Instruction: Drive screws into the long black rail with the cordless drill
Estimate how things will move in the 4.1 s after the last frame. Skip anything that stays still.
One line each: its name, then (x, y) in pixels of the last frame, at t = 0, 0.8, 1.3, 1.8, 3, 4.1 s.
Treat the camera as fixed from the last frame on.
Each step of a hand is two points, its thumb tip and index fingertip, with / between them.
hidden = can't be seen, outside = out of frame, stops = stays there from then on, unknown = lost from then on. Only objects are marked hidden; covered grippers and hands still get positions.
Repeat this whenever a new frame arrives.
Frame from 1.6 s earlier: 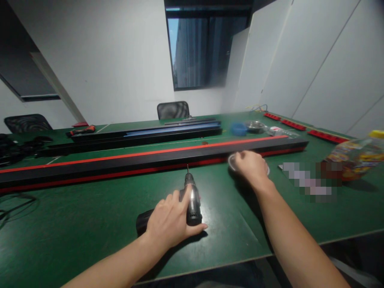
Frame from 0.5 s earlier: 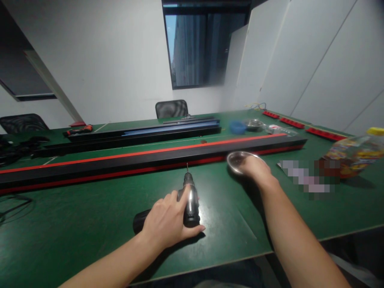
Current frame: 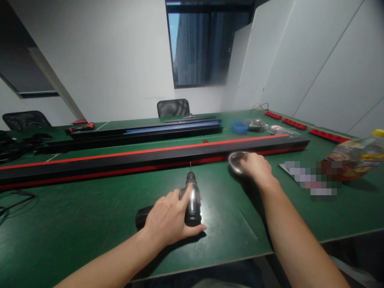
right hand: (240, 160)/(242, 161) (207, 163)/(207, 166) (203, 165)/(204, 165) (201, 162)/(201, 163) stops

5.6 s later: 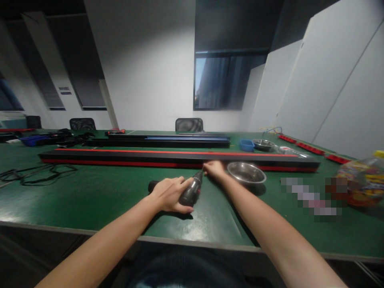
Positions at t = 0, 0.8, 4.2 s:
right hand: (205, 165)/(203, 170) (202, 168)/(201, 170) (239, 176)/(241, 173)

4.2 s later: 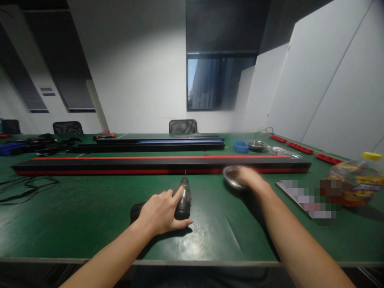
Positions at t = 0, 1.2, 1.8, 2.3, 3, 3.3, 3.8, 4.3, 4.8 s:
left hand: (189, 221)/(183, 188) (189, 232)/(187, 194) (189, 231)/(187, 194) (190, 231)/(186, 195) (189, 232)/(186, 196) (189, 233)/(187, 195) (190, 233)/(187, 194) (189, 232)/(187, 193) (190, 222)/(182, 189)
right hand: (235, 180)/(236, 176) (195, 172)/(194, 174) (194, 171)/(193, 175) (197, 169)/(194, 172) (195, 171)/(193, 173) (195, 171)/(193, 173) (195, 172)/(193, 174) (196, 171)/(194, 172) (199, 167)/(201, 171)

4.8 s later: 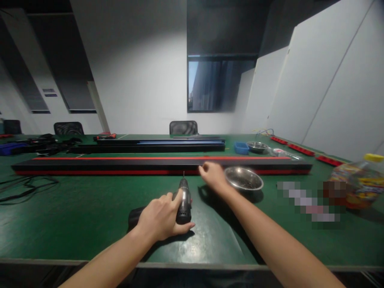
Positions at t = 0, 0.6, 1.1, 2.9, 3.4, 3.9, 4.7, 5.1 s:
black and silver cordless drill: (181, 206) (180, 206) (181, 205) (180, 204) (180, 204) (182, 209) (184, 214) (184, 215)
left hand: (191, 223)/(183, 190) (191, 223)/(183, 192) (191, 223)/(184, 191) (190, 222)/(183, 189) (191, 223)/(184, 190) (188, 231)/(183, 197) (188, 242)/(187, 202) (187, 241)/(187, 201)
right hand: (200, 168)/(202, 172) (231, 169)/(233, 173) (230, 173)/(233, 177) (232, 177)/(236, 177) unknown

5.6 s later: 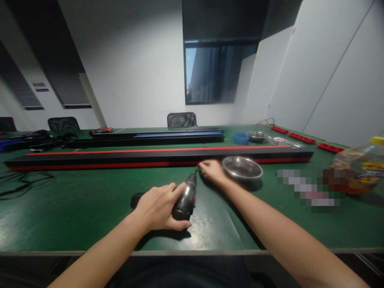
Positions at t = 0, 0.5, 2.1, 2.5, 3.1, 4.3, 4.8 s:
black and silver cordless drill: (182, 202) (181, 202) (178, 195) (178, 197) (179, 200) (182, 203) (181, 203)
left hand: (187, 225)/(185, 187) (186, 225)/(184, 188) (188, 211)/(181, 182) (187, 213)/(181, 182) (186, 222)/(181, 188) (187, 228)/(183, 191) (186, 227)/(183, 190)

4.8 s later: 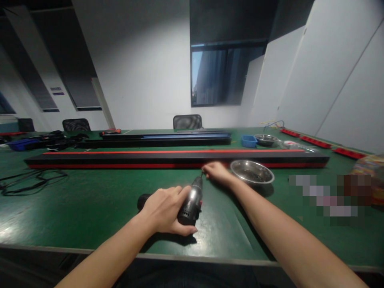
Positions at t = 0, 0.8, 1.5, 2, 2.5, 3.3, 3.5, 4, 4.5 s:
black and silver cordless drill: (188, 206) (188, 206) (188, 206) (188, 206) (187, 200) (185, 198) stops
left hand: (193, 231)/(190, 193) (195, 232)/(189, 195) (195, 232)/(189, 194) (194, 232)/(190, 193) (198, 220)/(189, 187) (196, 215)/(186, 188) (196, 215)/(186, 187) stops
right hand: (204, 168)/(204, 174) (203, 169)/(202, 175) (205, 172)/(199, 170) (204, 172)/(199, 168) (214, 155)/(212, 160) (237, 165)/(243, 170) (235, 167)/(240, 172) (234, 167)/(237, 174) (233, 167)/(235, 174)

